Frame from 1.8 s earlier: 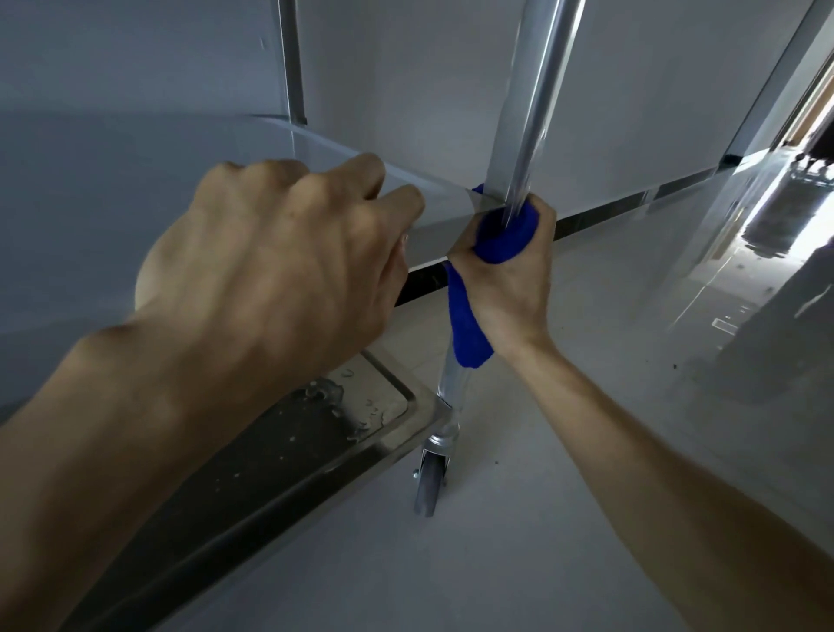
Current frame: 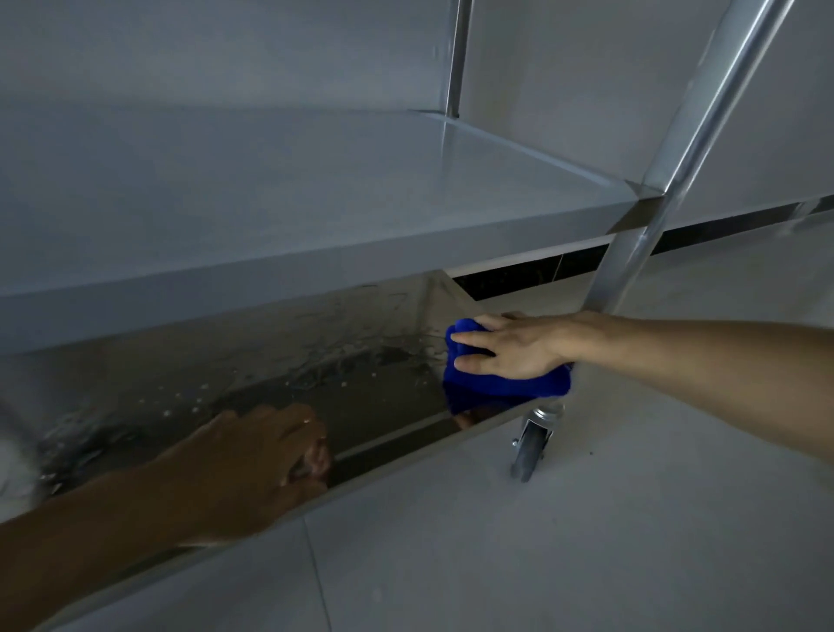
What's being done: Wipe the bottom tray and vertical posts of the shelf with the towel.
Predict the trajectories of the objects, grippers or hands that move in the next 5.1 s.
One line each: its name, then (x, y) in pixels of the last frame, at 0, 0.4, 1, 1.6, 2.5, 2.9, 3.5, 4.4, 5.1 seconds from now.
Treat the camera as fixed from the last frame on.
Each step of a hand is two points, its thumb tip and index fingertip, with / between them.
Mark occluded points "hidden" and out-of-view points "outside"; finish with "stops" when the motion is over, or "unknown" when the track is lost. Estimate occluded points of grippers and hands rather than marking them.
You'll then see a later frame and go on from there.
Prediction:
blue towel: (495, 365) (483, 363) (442, 389) (420, 407) (482, 358) (374, 403) (368, 419) (339, 415) (227, 368)
right hand: (454, 361)/(452, 332) (443, 348)/(459, 312) (436, 397)/(430, 357) (408, 427)/(394, 381) (455, 342)/(457, 314) (330, 399)/(333, 351) (459, 381)/(448, 363) stops

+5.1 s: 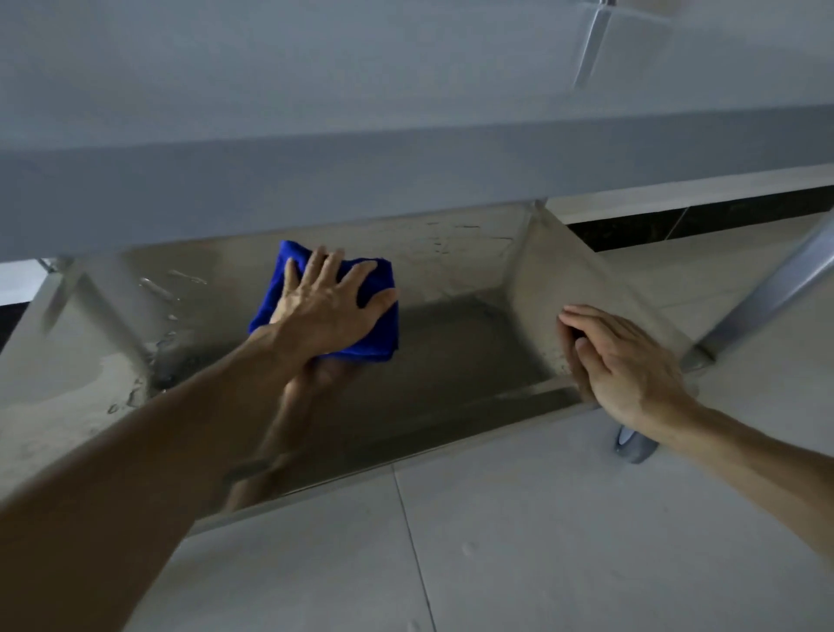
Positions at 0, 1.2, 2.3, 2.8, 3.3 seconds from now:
blue towel: (328, 302) (396, 415) (242, 445) (147, 400) (76, 495)
left hand: (392, 292)/(372, 261) (382, 414)/(419, 374) (333, 452)/(335, 377) (249, 377)/(228, 320) (161, 513)/(191, 431)
right hand: (579, 339)/(566, 314) (583, 346)/(570, 325) (388, 367)/(366, 338) stops

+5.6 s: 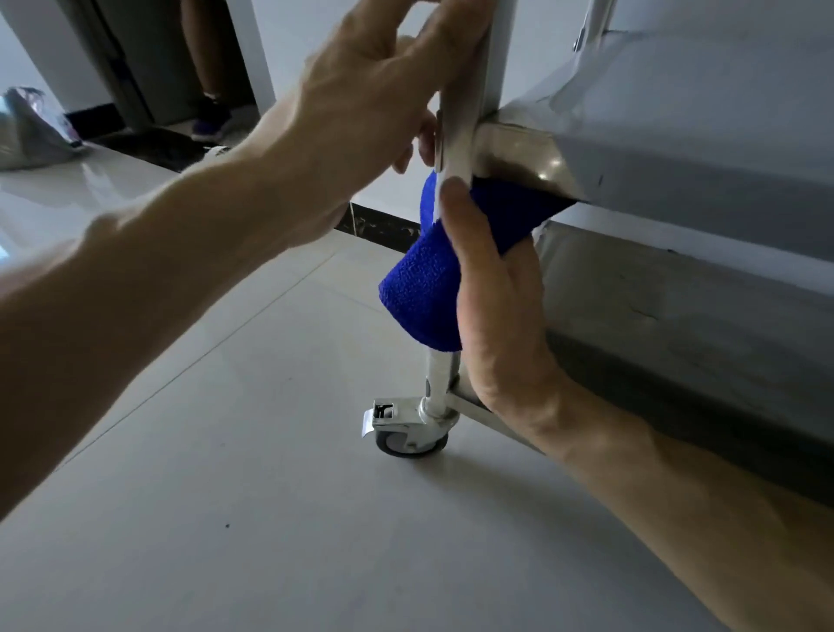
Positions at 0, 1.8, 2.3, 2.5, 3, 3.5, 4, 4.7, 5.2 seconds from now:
blue towel: (450, 261) hidden (820, 360) (739, 321) (688, 348) (681, 268) (579, 302) (550, 258) (820, 341)

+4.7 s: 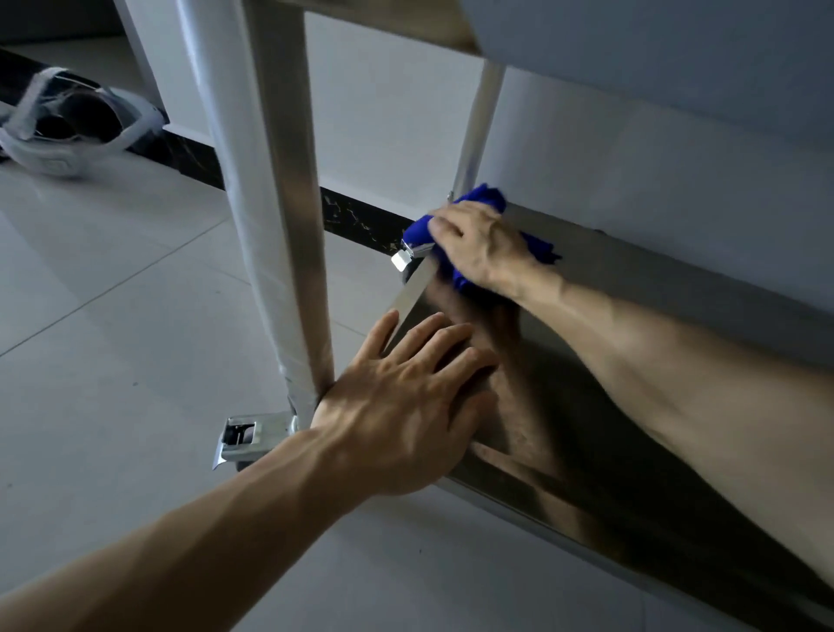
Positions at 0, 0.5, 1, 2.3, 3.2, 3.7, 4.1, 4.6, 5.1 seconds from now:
blue towel: (472, 232) (747, 332) (569, 321) outside outside outside outside outside outside
left hand: (491, 384)/(500, 348) (485, 381)/(500, 352) (485, 388)/(493, 350) (648, 421)/(623, 353) (635, 406)/(623, 353) (645, 409)/(625, 369) outside outside outside
right hand: (439, 220)/(432, 223) (735, 334)/(734, 312) (536, 326)/(530, 294) outside outside outside outside outside outside

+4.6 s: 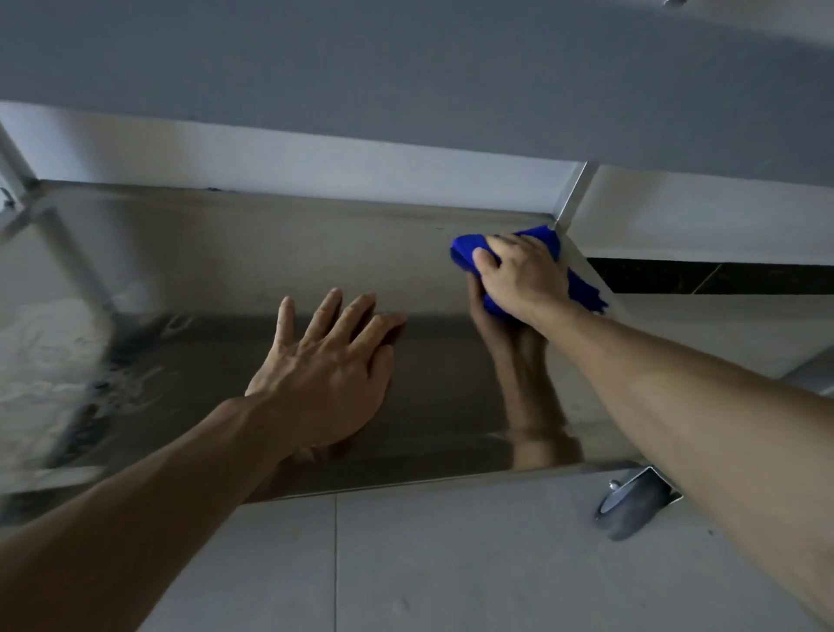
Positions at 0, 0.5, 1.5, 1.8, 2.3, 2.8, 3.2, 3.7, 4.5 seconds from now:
blue towel: (515, 265) (591, 319) (429, 226) (412, 222) (467, 227) (512, 278) (630, 400) (622, 423) (627, 415)
right hand: (483, 248)/(483, 252) (569, 326)/(572, 300) (414, 220)/(409, 213) (406, 219)/(400, 200) (456, 219)/(448, 220) (503, 279)/(508, 276) (644, 453)/(640, 428) (593, 501)/(592, 409) (604, 483)/(590, 371)

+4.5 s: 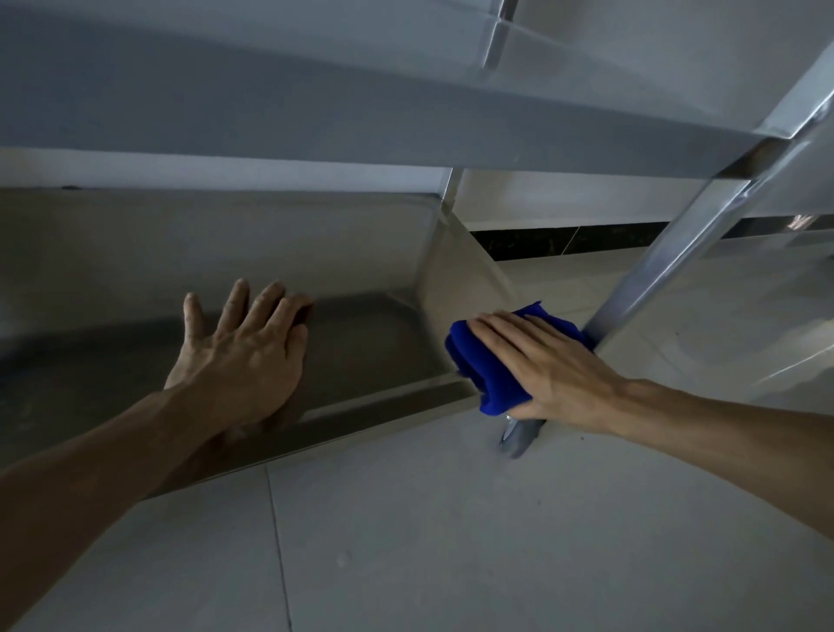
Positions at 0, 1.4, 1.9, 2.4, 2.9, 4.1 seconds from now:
blue towel: (506, 356) (282, 413) (160, 447) outside (180, 353) (227, 457)
left hand: (301, 324)/(307, 293) (343, 495)/(374, 389) (198, 517)/(248, 424) outside (277, 339)/(239, 284) (214, 378)/(230, 356)
right hand: (495, 413)/(475, 325) (497, 330)/(491, 316) (365, 334)/(349, 315) (342, 336)/(332, 319) (373, 322)/(353, 298) (244, 517)/(238, 382)

